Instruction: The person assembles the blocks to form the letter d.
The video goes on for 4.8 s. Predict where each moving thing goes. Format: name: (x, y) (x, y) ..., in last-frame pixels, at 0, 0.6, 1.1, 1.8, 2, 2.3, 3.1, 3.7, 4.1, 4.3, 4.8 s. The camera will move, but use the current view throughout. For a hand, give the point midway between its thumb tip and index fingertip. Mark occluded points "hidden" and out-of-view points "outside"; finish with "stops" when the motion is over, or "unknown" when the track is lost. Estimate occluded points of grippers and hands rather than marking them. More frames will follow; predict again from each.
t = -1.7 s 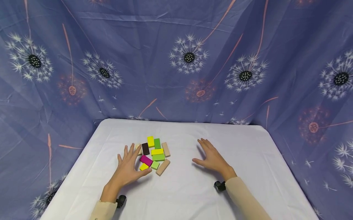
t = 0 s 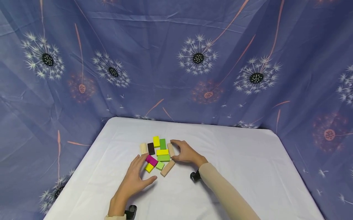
long natural wooden block: (171, 150) (179, 152) (188, 154) (191, 156) (192, 156) (196, 153) (204, 148) (206, 149) (204, 153) (203, 155) (200, 158)
long natural wooden block: (168, 168) (168, 168) (168, 168) (168, 169) (167, 168) (172, 166) (191, 170) (201, 176) stops
left hand: (152, 167) (160, 168) (167, 167) (169, 171) (170, 170) (174, 167) (193, 171) (203, 177) stops
right hand: (170, 151) (178, 152) (187, 154) (190, 156) (192, 156) (196, 153) (204, 149) (207, 151) (204, 154) (202, 156) (201, 159)

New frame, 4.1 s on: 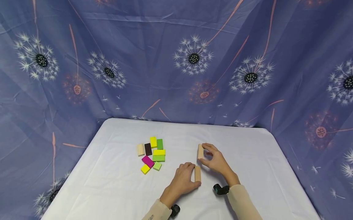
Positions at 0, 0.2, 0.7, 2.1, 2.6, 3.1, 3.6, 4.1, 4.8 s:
left hand: (198, 176) (198, 176) (198, 176) (186, 169) (168, 158) (146, 148) (138, 148) (138, 148) (139, 151)
right hand: (201, 153) (199, 156) (198, 158) (197, 164) stops

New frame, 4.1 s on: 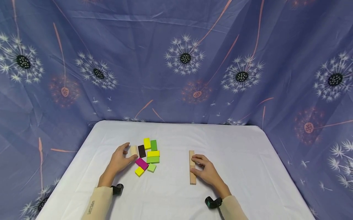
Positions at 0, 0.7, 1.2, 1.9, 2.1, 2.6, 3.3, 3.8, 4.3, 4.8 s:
short pale wooden block: (134, 150) (134, 150) (135, 151) (133, 149) (134, 147) (143, 143) (157, 142) (170, 143) (181, 142) (189, 142)
left hand: (131, 151) (132, 153) (132, 154) (131, 152) (132, 149) (141, 145) (156, 144) (170, 145) (181, 144) (189, 143)

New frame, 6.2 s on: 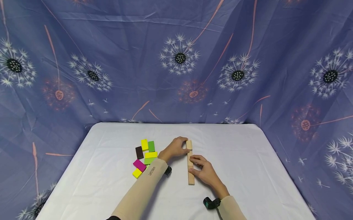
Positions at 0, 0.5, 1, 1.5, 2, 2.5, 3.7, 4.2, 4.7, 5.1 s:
left hand: (189, 146) (189, 146) (184, 142) (171, 142) (161, 142) (151, 148) (137, 166) stops

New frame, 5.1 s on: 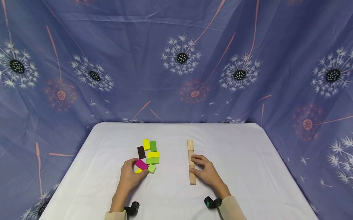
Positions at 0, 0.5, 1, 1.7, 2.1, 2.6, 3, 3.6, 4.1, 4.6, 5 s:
magenta block: (141, 164) (142, 164) (142, 161) (156, 145) (164, 141) (167, 141) (173, 142) (184, 136) (186, 134) (189, 134) (190, 135)
left hand: (140, 167) (139, 167) (139, 164) (156, 147) (164, 143) (166, 143) (173, 143) (184, 137) (186, 134) (188, 134) (189, 135)

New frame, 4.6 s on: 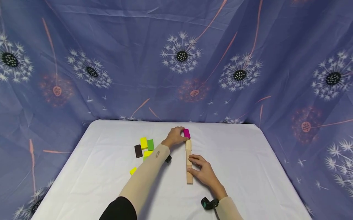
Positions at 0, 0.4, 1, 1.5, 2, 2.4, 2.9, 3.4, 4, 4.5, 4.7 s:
yellow rectangular block: (144, 143) (144, 143) (144, 143) (144, 143) (144, 143) (142, 145) (138, 146) (138, 146) (140, 143) (149, 140) (154, 141)
left hand: (186, 134) (187, 134) (186, 132) (171, 131) (157, 136) (147, 140) (141, 144) (140, 146) (143, 143) (152, 140) (157, 141)

